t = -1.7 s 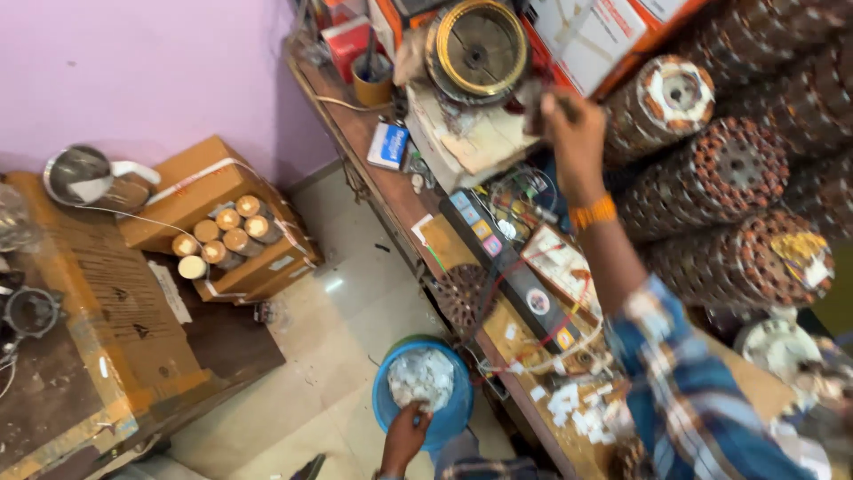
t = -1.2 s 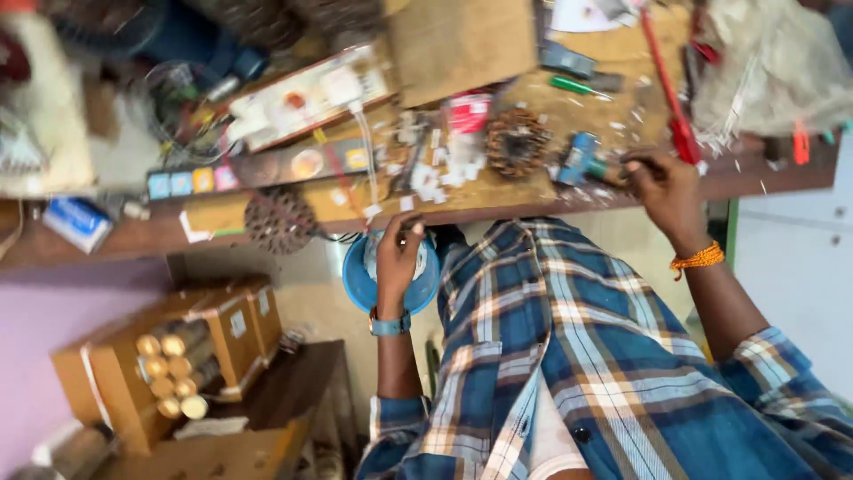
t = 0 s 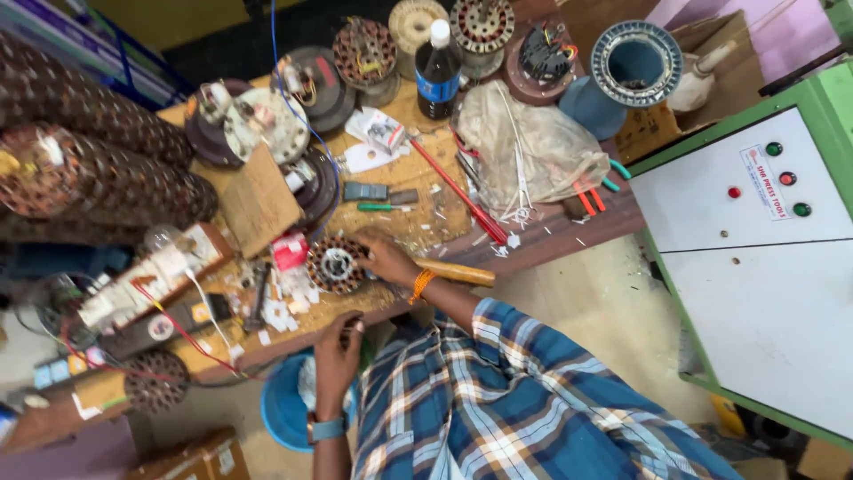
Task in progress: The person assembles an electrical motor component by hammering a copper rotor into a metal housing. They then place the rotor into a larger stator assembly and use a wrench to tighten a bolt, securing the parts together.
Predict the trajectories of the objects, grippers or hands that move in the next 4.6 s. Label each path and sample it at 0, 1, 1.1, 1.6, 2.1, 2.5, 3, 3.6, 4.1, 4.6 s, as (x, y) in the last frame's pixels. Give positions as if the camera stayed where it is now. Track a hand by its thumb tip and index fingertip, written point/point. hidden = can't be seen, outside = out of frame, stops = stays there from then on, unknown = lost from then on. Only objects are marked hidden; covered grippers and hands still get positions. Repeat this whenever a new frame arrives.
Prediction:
blue-headed hammer with wooden handle: (433, 268) (428, 268) (427, 268) (406, 234) (407, 240) (391, 233) (396, 253) (396, 259) (395, 262) (402, 265)
copper-wound motor core: (336, 264) (522, 171) (547, 164) (653, 60) (631, 64) stops
left hand: (360, 326)/(358, 314) (429, 294)/(437, 264) (430, 294)/(440, 265) (410, 256)/(406, 231) (418, 248)/(416, 221) (402, 250)/(396, 230) (400, 264)/(396, 243) (385, 277)/(384, 269) (381, 284)/(380, 276) (401, 279)/(391, 256)
right hand: (346, 262)/(341, 227) (523, 171)/(523, 165) (552, 163)/(551, 160) (661, 56)/(678, 50) (640, 125)/(638, 129) (538, 208)/(533, 211) (535, 196)/(529, 201) (524, 33)/(524, 35) outside (482, 26)/(485, 16)

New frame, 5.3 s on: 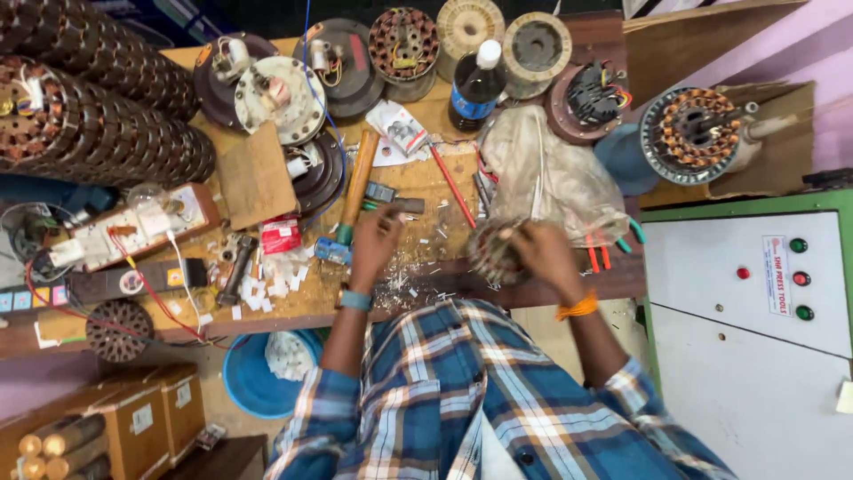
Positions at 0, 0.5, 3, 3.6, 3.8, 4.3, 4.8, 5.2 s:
slotted motor core with steel shaft: (500, 251) (414, 245) (309, 326) (365, 344) (407, 344) (425, 278) (397, 291) (397, 291)
blue cylindrical stand with metal ring: (673, 141) (673, 141) hidden (403, 281) stops
left hand: (402, 220)/(396, 204) (387, 230)/(398, 222) (264, 332)/(285, 306) (367, 335)/(380, 301) (427, 340)/(442, 296) (257, 301)/(262, 298) (360, 271)/(343, 261) (338, 288)/(344, 284)
right hand: (505, 230)/(521, 237) (664, 192)/(665, 171) unknown

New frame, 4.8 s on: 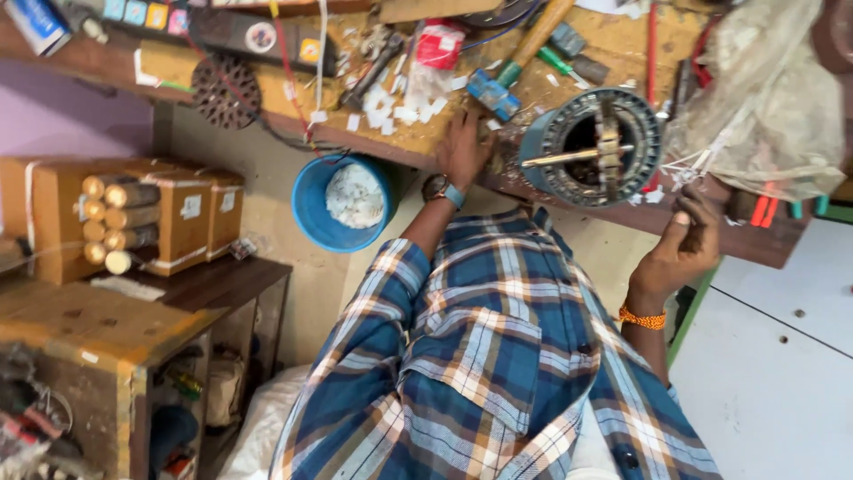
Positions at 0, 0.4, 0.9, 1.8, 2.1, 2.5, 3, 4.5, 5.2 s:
slotted motor core with steel shaft: (608, 149) (608, 149) (608, 149) (608, 149) (596, 147) (588, 142) (597, 138) (605, 125) (600, 132)
small white insulation paper piece: hidden (469, 135) (530, 219) (564, 226) (595, 148) (587, 133) (604, 120) hidden hidden
left hand: (490, 131)/(478, 112) (472, 138)/(477, 136) (534, 230)/(523, 198) (566, 231)/(547, 233) (596, 183)/(557, 122) (579, 172)/(576, 93) (606, 160)/(582, 100) (617, 118)/(603, 94) (428, 119)/(420, 105)
right hand: (684, 212)/(686, 197) (654, 209)/(634, 200) (540, 220)/(540, 189) (579, 237)/(574, 227) (599, 158)/(604, 153) (592, 134)/(599, 125) (614, 126)/(619, 113) (634, 141)/(634, 126) (669, 183)/(663, 175)

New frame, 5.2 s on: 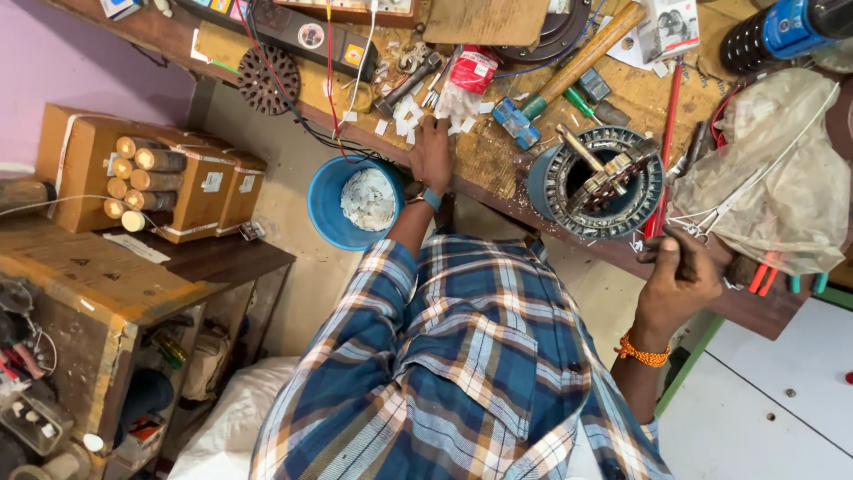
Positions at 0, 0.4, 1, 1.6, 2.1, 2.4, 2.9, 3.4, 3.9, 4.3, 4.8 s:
small white insulation paper piece: hidden (495, 169) (538, 268) (562, 243) (589, 183) (613, 169) (612, 170) (612, 173) (614, 173) (646, 201) (634, 250)
left hand: (452, 139)/(447, 125) (488, 173)/(489, 152) (541, 281)/(546, 257) (563, 241)/(552, 245) (579, 191)/(590, 155) (592, 184)/(608, 142) (595, 188)/(610, 145) (595, 194)/(611, 144) (594, 195)/(609, 146) (576, 178)/(585, 147) (600, 256)/(634, 259)
right hand: (672, 236)/(668, 228) (600, 241)/(586, 233) (544, 257)/(547, 255) (565, 252)/(579, 246) (596, 185)/(604, 181) (616, 169)/(627, 167) (620, 170)/(626, 169) (610, 179)/(628, 166) (611, 172)/(627, 161) (684, 171)/(673, 158) (723, 264)/(678, 187)

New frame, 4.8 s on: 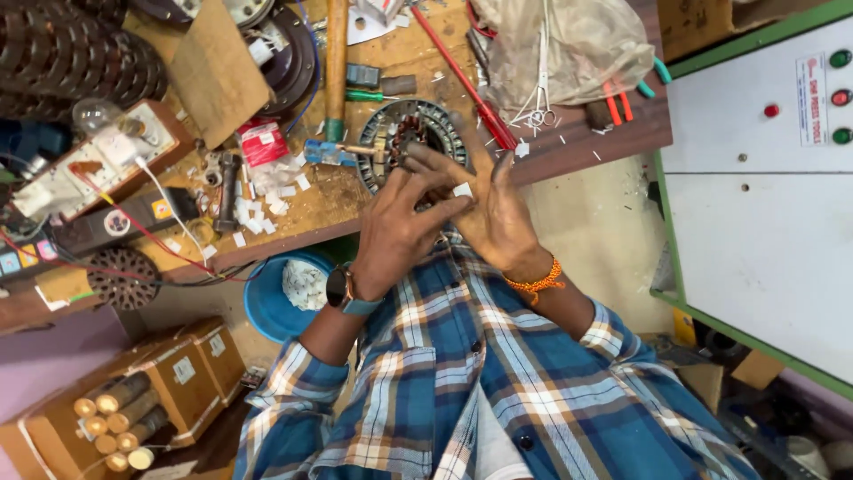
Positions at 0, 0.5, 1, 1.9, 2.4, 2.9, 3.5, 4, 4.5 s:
steel scissors: (542, 91) (544, 87) (550, 132) (493, 209) (492, 206) (519, 208) (538, 118) stops
small white insulation paper piece: (462, 191) (465, 204) (431, 195) (474, 160) (472, 164) (469, 180) (473, 180) (499, 173) (469, 196)
left hand: (447, 215)/(466, 199) (464, 209)/(469, 198) (427, 194)/(420, 167) (470, 155)/(474, 150) (470, 156)/(473, 155) (465, 167)/(468, 164) (464, 179)/(466, 174) (453, 189)/(467, 160) (381, 103)/(389, 82)
right hand: (517, 155)/(454, 115) (541, 116)/(536, 98) (552, 163)/(571, 135) (491, 270)/(474, 234) (494, 265)/(479, 237) (515, 224)/(510, 216) (512, 166)/(506, 154) (503, 179)/(512, 171) (474, 191)/(482, 184)

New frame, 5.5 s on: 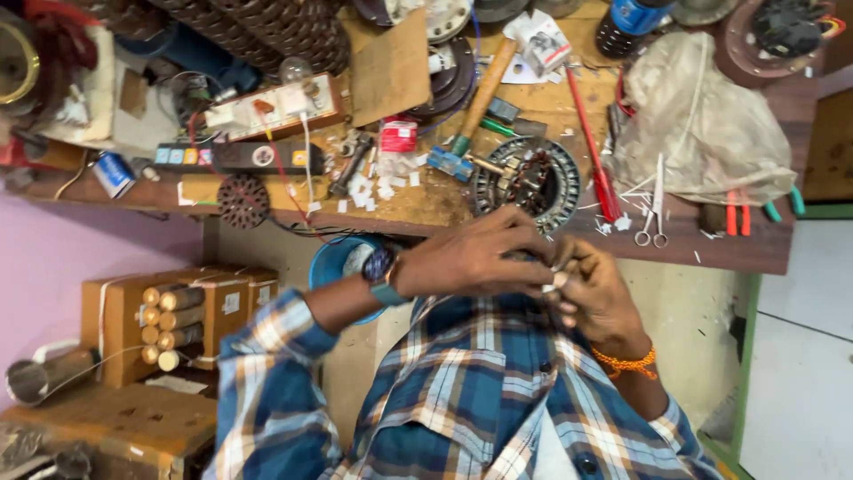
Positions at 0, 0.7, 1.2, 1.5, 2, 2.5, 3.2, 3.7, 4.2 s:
small white insulation paper piece: (554, 281) (534, 230) (526, 173) hidden hidden hidden hidden hidden hidden
left hand: (527, 295)/(552, 281) (523, 229)/(522, 226) (521, 200)/(514, 157) (524, 201)/(514, 156) (526, 202)/(517, 157) (522, 215)/(506, 180) (515, 202)/(504, 184) (410, 202)/(408, 189) (415, 215)/(419, 197)
right hand: (559, 275)/(564, 269) (544, 235)/(546, 232) (530, 171)/(537, 167) (530, 175)/(536, 168) (531, 177)/(535, 170) (538, 204)/(520, 193) (547, 176)/(536, 180) (620, 217)/(611, 215) (642, 257)/(634, 250)

